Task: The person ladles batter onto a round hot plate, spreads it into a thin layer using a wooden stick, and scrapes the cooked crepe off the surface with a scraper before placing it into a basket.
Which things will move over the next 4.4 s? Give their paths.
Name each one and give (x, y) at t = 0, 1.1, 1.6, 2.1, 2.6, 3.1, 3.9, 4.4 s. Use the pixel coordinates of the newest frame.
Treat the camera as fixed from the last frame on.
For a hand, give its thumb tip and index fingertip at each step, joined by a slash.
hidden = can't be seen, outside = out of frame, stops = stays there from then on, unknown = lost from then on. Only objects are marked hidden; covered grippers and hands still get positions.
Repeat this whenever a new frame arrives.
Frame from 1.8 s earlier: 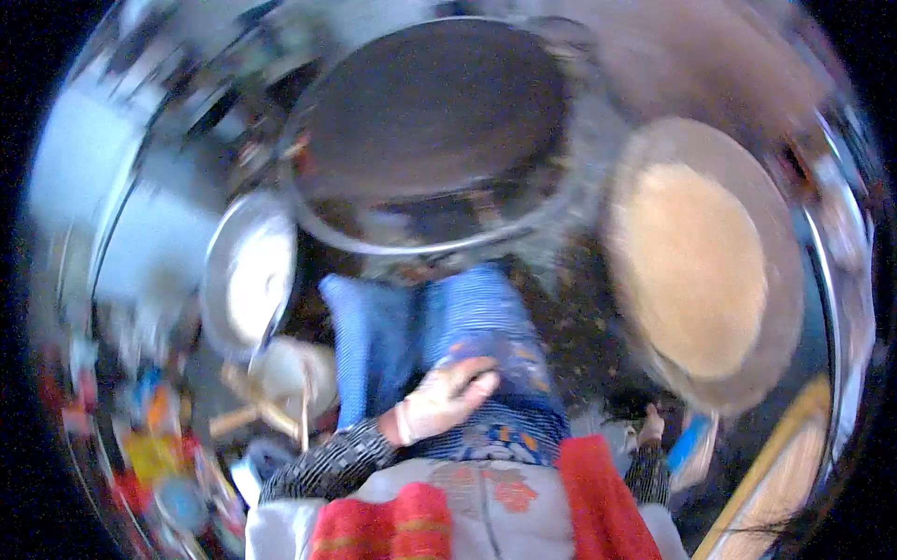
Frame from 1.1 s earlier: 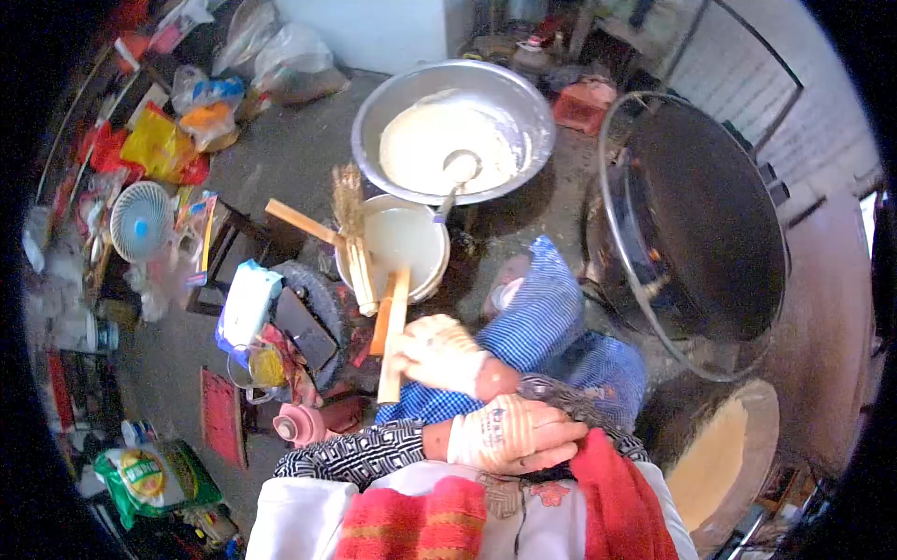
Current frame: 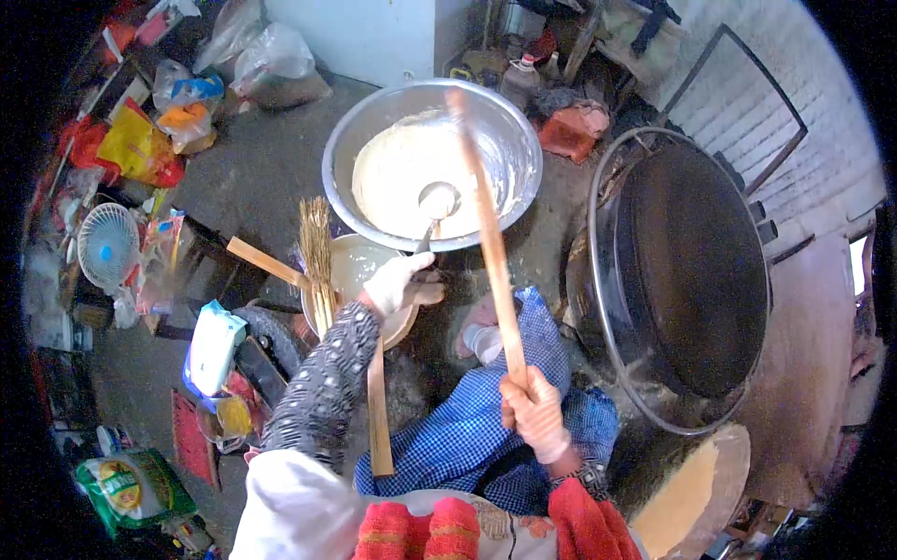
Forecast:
long wooden spreading stick: (492, 245) (588, 240) (548, 236) (710, 469) (742, 357) (741, 364) (748, 399) (700, 347)
metal ladle with blue handle: (430, 230) (449, 219) (492, 252) (379, 245) (700, 323) (695, 346) (726, 281) (407, 240)
left hand: (424, 254)/(428, 261) (429, 254)/(427, 236) (468, 267)/(463, 286) (355, 264)/(353, 276) (656, 340)/(668, 346) (621, 339)/(664, 336) (645, 345)/(663, 305) (389, 263)/(388, 247)
right hand: (505, 391)/(506, 387) (529, 356)/(528, 349) (514, 360)/(513, 343) (674, 490)/(663, 487) (673, 405)/(670, 408) (684, 410)/(680, 417) (700, 422)/(699, 421) (676, 417)/(676, 421)

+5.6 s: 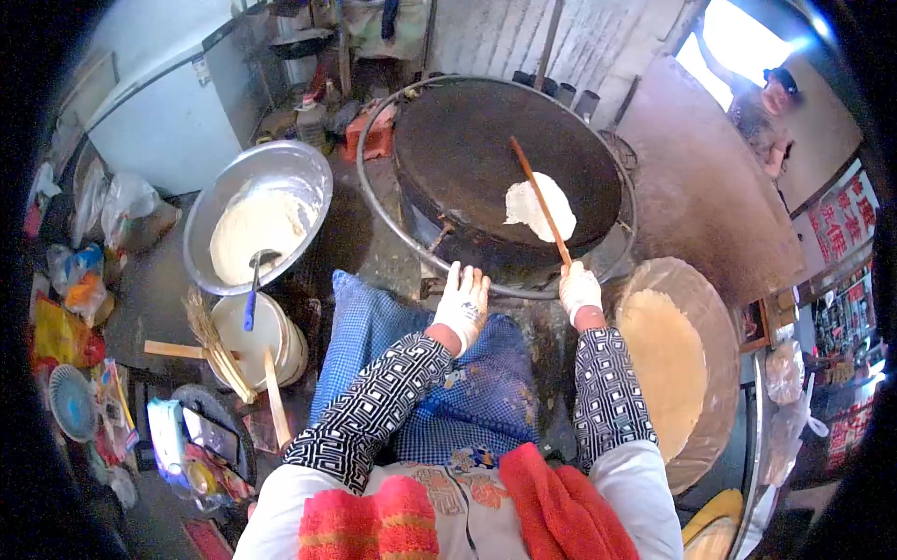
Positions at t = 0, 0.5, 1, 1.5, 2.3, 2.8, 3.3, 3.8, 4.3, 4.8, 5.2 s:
long wooden spreading stick: (541, 200) (553, 204) (548, 209) (545, 203) (569, 217) (556, 202) (517, 210) (553, 193) (555, 205) (541, 204) (552, 210)
left hand: (478, 301)/(484, 275) (473, 295)/(476, 273) (454, 285)/(457, 264) (437, 272)/(437, 252) (412, 254)/(411, 235) (459, 300)/(455, 265) (439, 286)/(439, 253) (422, 268)/(417, 244) (462, 291)/(456, 270) (442, 281)/(443, 261) (430, 273)/(425, 248)
right hand: (562, 267)/(573, 271) (575, 267)/(584, 271) (574, 270)/(582, 273) (577, 268)/(583, 271) (585, 277)/(591, 281) (573, 266)/(580, 272) (562, 272)/(570, 276) (573, 258)/(582, 261) (578, 267)/(585, 273) (576, 264)/(585, 271) (574, 273)/(581, 276)

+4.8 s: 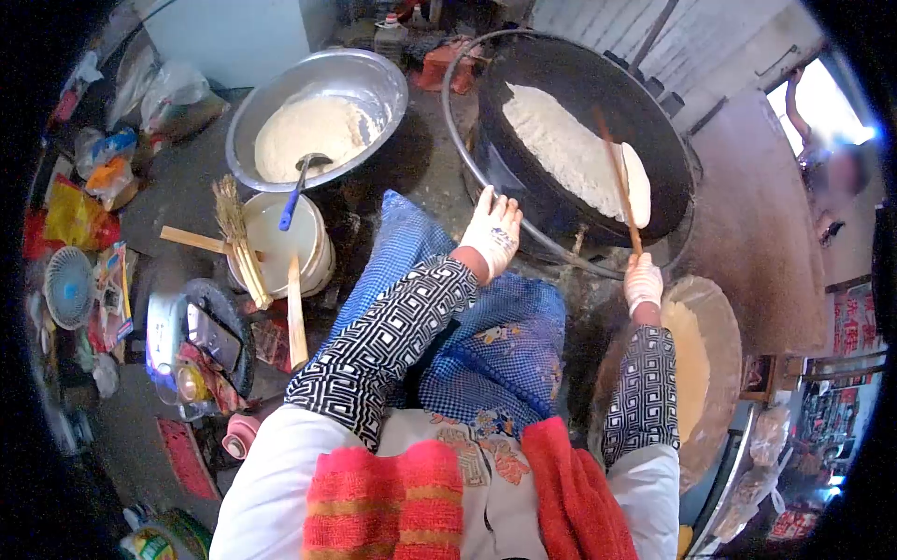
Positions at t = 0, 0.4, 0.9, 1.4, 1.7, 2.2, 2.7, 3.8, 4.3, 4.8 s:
long wooden spreading stick: (621, 185) (629, 194) (612, 178) (642, 187) (640, 186) (607, 178) (623, 178) (645, 191) (613, 184) (644, 188)
round rotating hot plate with ring rail: (582, 140) (586, 136) (606, 136) (609, 133) (607, 133) (604, 132) (591, 135) (618, 137) (628, 141) (619, 142)
left hand: (509, 229)/(514, 209) (497, 217)/(499, 190) (486, 201)/(482, 172) (535, 262)/(541, 232) (518, 245)/(525, 218) (503, 218)/(503, 191) (494, 210)/(493, 185) (501, 219)/(502, 189) (515, 230)/(519, 193) (503, 242)/(508, 207)

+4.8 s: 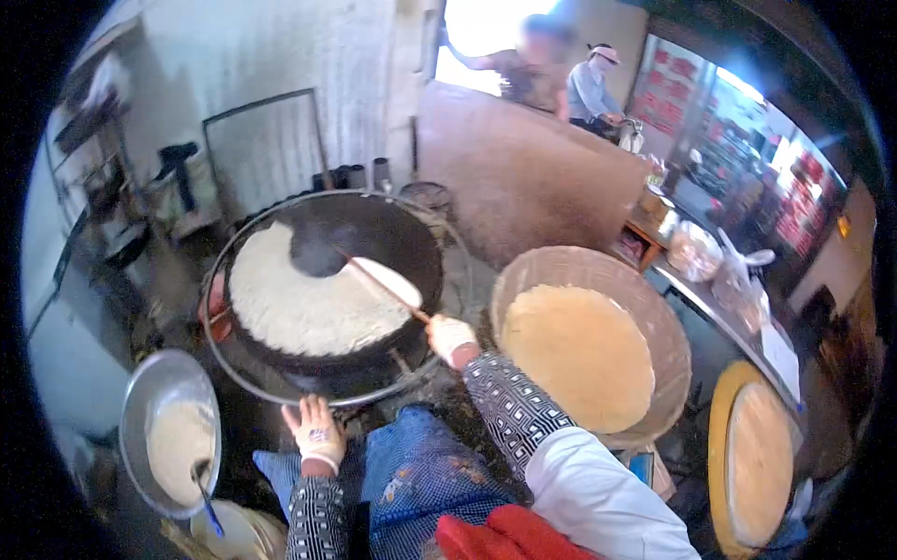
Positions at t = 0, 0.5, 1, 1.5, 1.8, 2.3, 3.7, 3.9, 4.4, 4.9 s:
long wooden spreading stick: (384, 286) (381, 283) (370, 291) (390, 287) (388, 288) (375, 297) (381, 289) (384, 294) (358, 306) (394, 293)
round rotating hot plate with ring rail: (336, 279) (330, 274) (319, 286) (306, 299) (310, 302) (306, 320) (325, 277) (326, 277) (327, 284) (311, 302)
left hand: (338, 424)/(318, 401) (313, 414)/(295, 392) (292, 409)/(279, 390) (363, 409)/(354, 390) (365, 414)/(355, 393) (337, 415)/(328, 398) (353, 421)/(333, 396) (342, 422)/(323, 397) (317, 418)/(304, 397) (295, 413)/(281, 393)

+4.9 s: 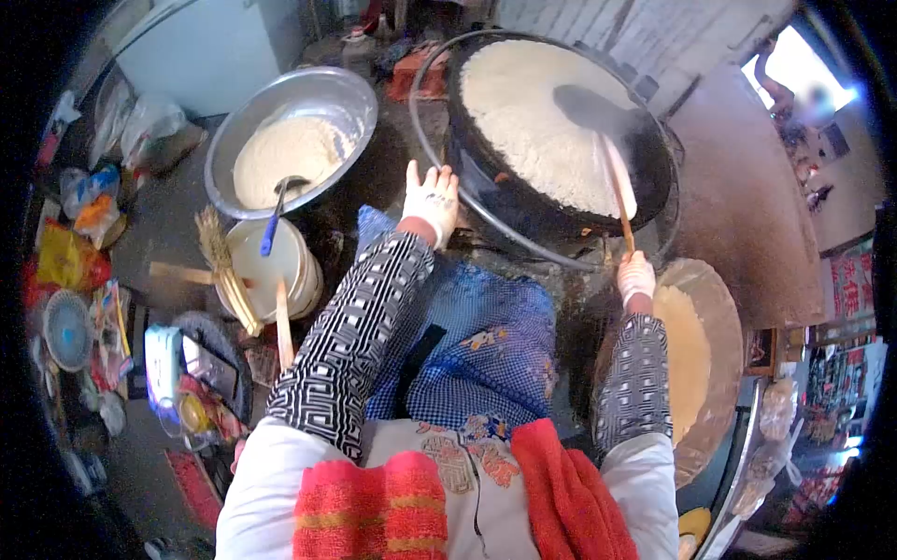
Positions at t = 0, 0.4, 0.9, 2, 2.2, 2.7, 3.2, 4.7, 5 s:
long wooden spreading stick: (617, 189) (609, 185) (619, 192) (593, 183) (615, 189) (624, 193) (584, 184) (603, 181) (621, 205)
round rotating hot plate with ring rail: (558, 130) (550, 130) (554, 140) (561, 135) (569, 133) (584, 121) (582, 126) (590, 134) (609, 138)
left hand: (452, 204)/(454, 178) (491, 237)/(495, 212) (472, 214)/(473, 195) (531, 267)/(538, 244) (524, 261)/(530, 239) (493, 248)/(499, 216) (480, 231)/(480, 203) (484, 250)/(488, 214) (488, 246)/(490, 208)

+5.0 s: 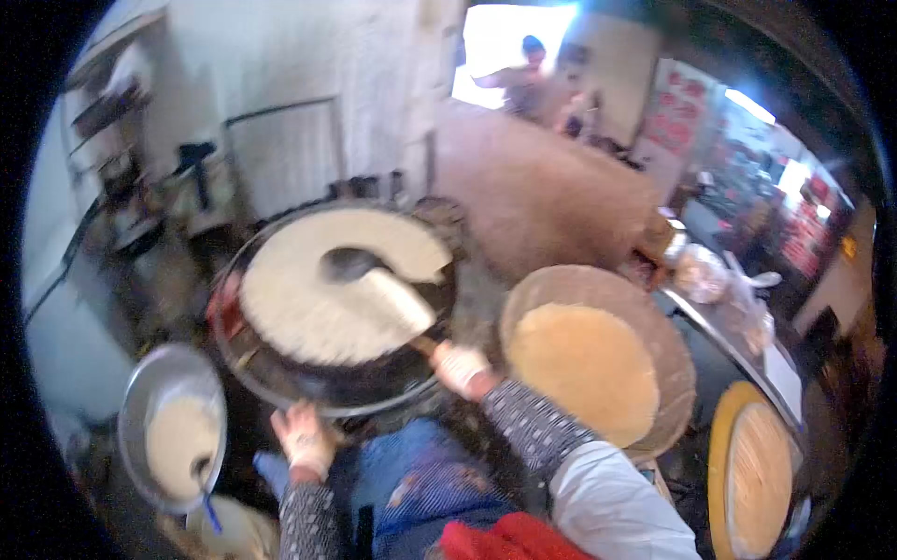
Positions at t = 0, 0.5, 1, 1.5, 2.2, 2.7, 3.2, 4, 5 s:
long wooden spreading stick: (404, 319) (401, 310) (358, 331) (387, 312) (377, 322) (402, 383) (347, 342) (353, 321) (332, 307)
round rotating hot plate with ring rail: (348, 287) (333, 292) (326, 298) (329, 300) (324, 300) (332, 296) (323, 288) (311, 296) (315, 262)
left hand: (331, 432)/(312, 405) (359, 432)/(337, 406) (328, 427)/(310, 404) (302, 421)/(285, 402) (308, 415)/(299, 400) (347, 432)/(332, 407) (336, 422)/(320, 404) (301, 417)/(288, 401) (301, 407)/(286, 385)
right hand: (445, 358)/(450, 355) (437, 347)/(448, 349) (425, 362)/(436, 361) (430, 352)/(441, 353) (428, 366)/(439, 367) (476, 425)/(485, 419) (417, 369)/(427, 368) (402, 364)/(415, 364) (401, 334)/(412, 333)

